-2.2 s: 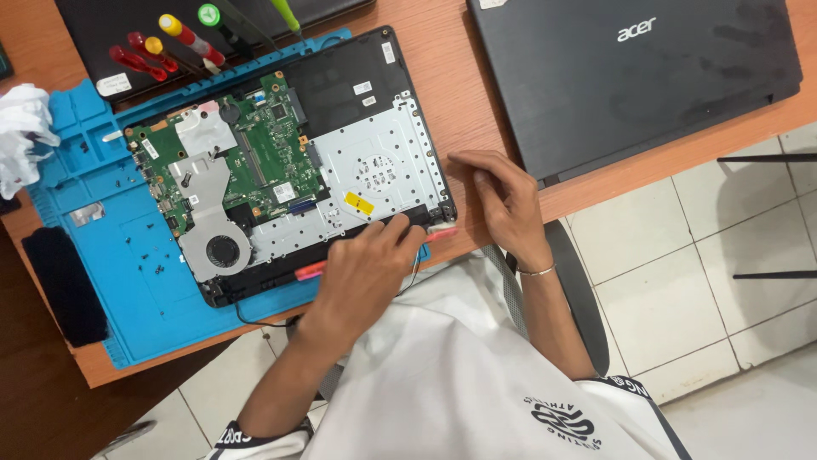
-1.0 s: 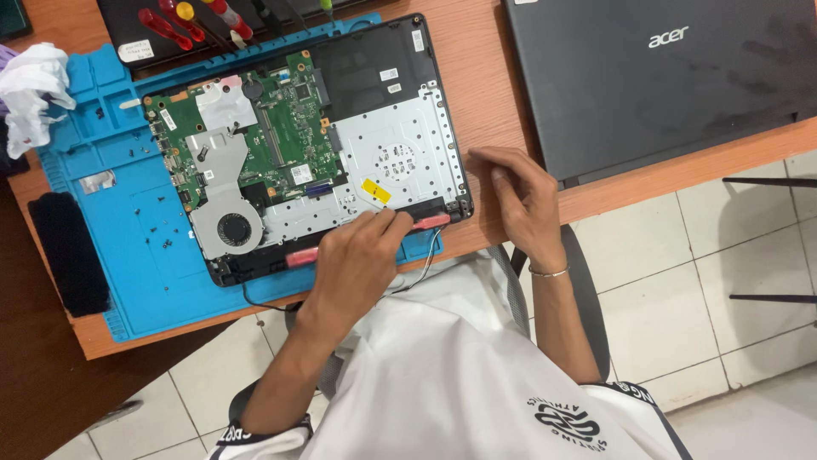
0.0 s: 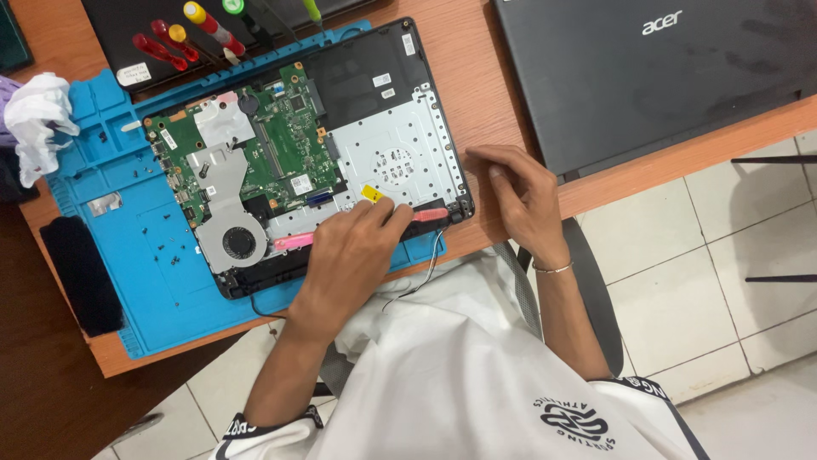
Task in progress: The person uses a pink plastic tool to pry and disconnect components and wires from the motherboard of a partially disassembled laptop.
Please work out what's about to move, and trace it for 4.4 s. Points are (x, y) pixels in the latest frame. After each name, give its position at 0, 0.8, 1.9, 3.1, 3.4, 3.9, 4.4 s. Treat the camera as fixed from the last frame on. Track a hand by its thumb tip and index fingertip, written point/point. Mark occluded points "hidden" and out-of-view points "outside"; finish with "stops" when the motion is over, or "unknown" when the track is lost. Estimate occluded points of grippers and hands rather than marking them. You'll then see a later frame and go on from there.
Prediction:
pink plastic toothbrush: (361, 229) (357, 226) (388, 231) (383, 181) (379, 188) (369, 221) (351, 234)
left hand: (385, 233)/(396, 221) (386, 223)/(396, 215) (397, 233)/(413, 218) (414, 190)/(426, 183) (402, 192)/(417, 182) (386, 219)/(396, 209) (377, 229)/(387, 219)
right hand: (496, 169)/(476, 151) (495, 170)/(478, 152) (492, 172)/(476, 155) (501, 170)/(476, 150) (502, 167)/(477, 149) (467, 180)/(448, 169) (460, 175)/(439, 171)

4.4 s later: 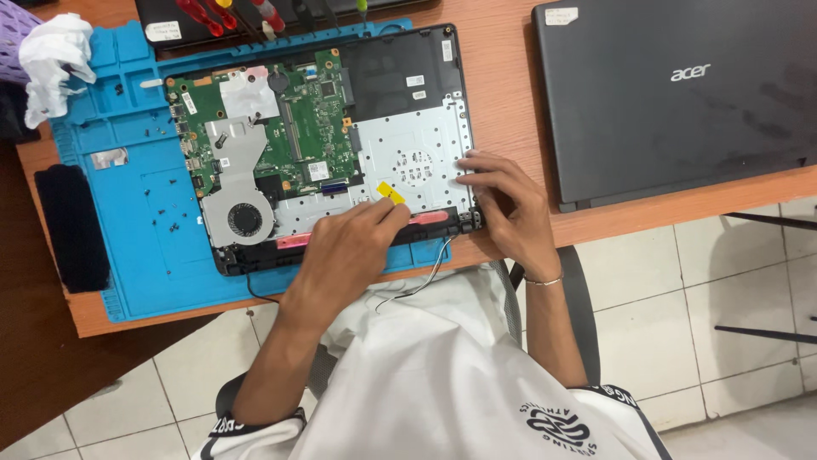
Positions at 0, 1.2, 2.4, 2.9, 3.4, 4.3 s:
pink plastic toothbrush: (363, 230) (362, 254) (413, 280) (409, 302) (409, 291) (361, 298)
left hand: (390, 229)/(401, 222) (386, 252)/(396, 244) (420, 278)/(419, 274) (415, 288)/(423, 276) (414, 285)/(424, 270) (368, 290)/(378, 276)

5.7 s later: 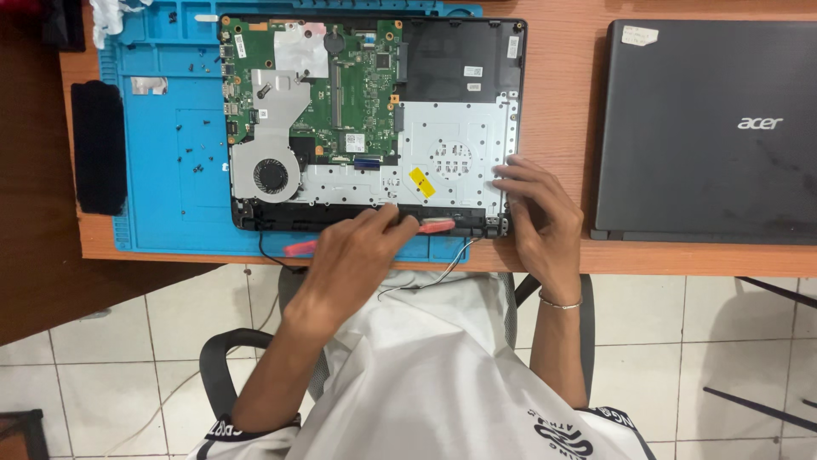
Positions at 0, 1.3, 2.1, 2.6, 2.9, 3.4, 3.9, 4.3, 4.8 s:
pink plastic toothbrush: (369, 238) (366, 204) (364, 204) (355, 200) (314, 196) (320, 203) (296, 229) (328, 227) (345, 235)
left hand: (388, 240)/(405, 222) (388, 208)/(399, 210) (382, 206)/(396, 206) (385, 196)/(393, 198) (339, 195)/(354, 195) (351, 201)/(365, 203) (313, 227)/(331, 217) (347, 234)/(360, 221) (363, 242)/(374, 235)

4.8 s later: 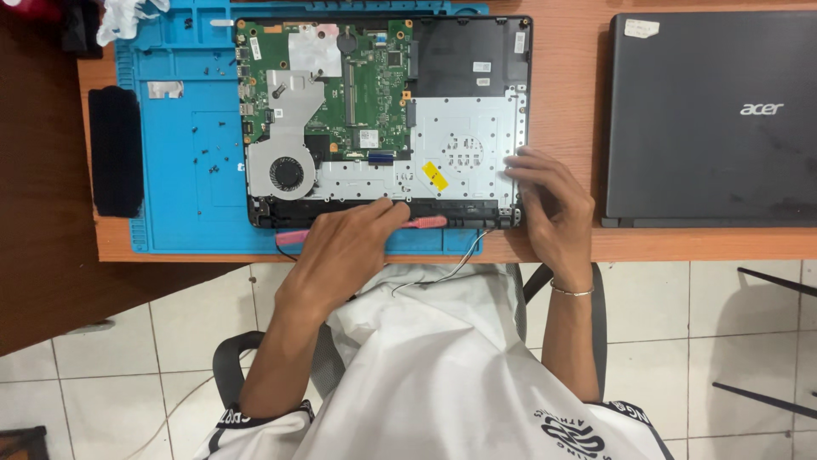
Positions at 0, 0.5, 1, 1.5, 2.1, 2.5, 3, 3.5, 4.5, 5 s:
pink plastic toothbrush: (361, 230) (363, 225) (372, 224) (377, 213) (384, 217) (382, 217) (404, 222) (400, 227) (408, 282) (407, 296)
left hand: (379, 237)/(390, 229) (384, 234)/(396, 223) (391, 228)/(405, 219) (397, 217)/(411, 212) (398, 221)/(416, 213) (401, 221)/(414, 216) (422, 222)/(437, 213) (428, 231)/(437, 225) (415, 280)/(423, 262) (410, 290)/(406, 269)
right hand: (523, 182)/(508, 170) (525, 185)/(509, 172) (528, 186)/(511, 175) (527, 187)/(510, 176) (528, 187)/(511, 176) (528, 189)/(511, 176) (528, 191)/(511, 178) (528, 190)/(511, 176) (475, 197)/(460, 183) (472, 192)/(449, 178)

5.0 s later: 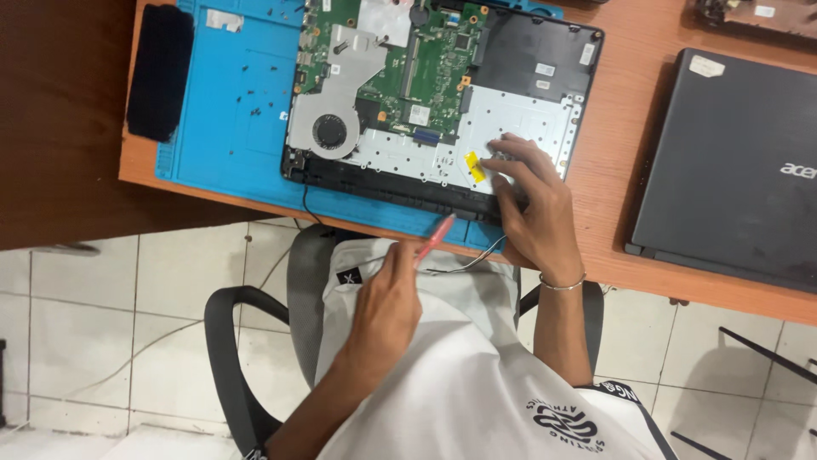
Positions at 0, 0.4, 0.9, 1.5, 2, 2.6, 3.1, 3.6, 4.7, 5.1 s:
pink plastic toothbrush: (408, 268) (363, 219) (354, 196) (338, 186) (317, 183) (337, 186) (354, 190) (357, 193) (326, 177) (305, 171)
left hand: (413, 263)/(414, 242) (379, 217)/(390, 209) (383, 200)/(396, 194) (360, 184)/(378, 176) (353, 179)/(355, 184) (374, 187)/(376, 189) (382, 197)/(389, 189) (389, 193)/(396, 188) (348, 183)/(363, 181) (340, 169)/(348, 166)
right hand: (500, 182)/(483, 162) (503, 176)/(491, 158) (500, 173)/(486, 153) (495, 174)/(486, 155) (491, 171)/(479, 149) (482, 174)/(475, 154) (485, 175)/(473, 154) (488, 175)/(476, 153) (492, 174)/(473, 151) (454, 171)/(430, 149)

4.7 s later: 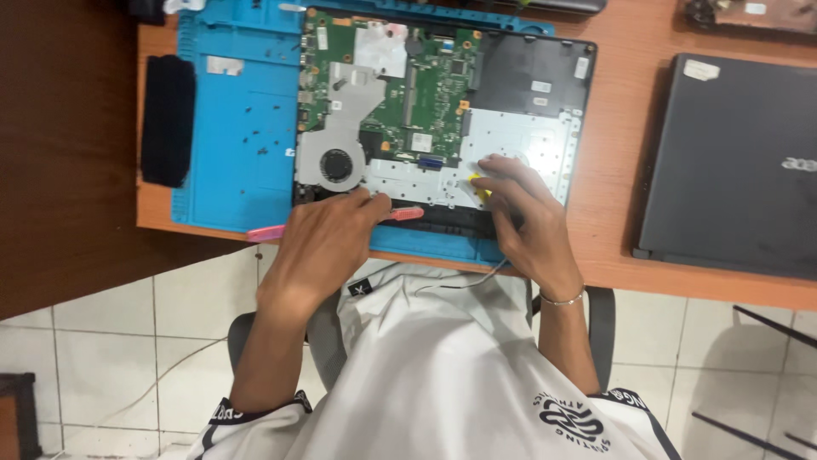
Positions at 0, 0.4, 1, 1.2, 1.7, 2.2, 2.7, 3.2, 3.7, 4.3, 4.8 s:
pink plastic toothbrush: (336, 224) (314, 220) (292, 236) (288, 242) (286, 244) (292, 242) (324, 226) (325, 271) (365, 299) (334, 258) (345, 250)
left hand: (358, 227)/(372, 223) (349, 214)/(356, 209) (324, 227)/(335, 228) (318, 231)/(324, 236) (322, 233)/(320, 243) (316, 236)/(326, 240) (354, 223)/(356, 225) (348, 259)/(355, 257) (377, 282)/(381, 258) (363, 253)/(372, 245) (379, 245)/(384, 240)
right hand: (499, 204)/(478, 184) (461, 203)/(435, 185) (458, 200)/(431, 185) (457, 198)/(431, 185) (454, 198)/(430, 184) stops

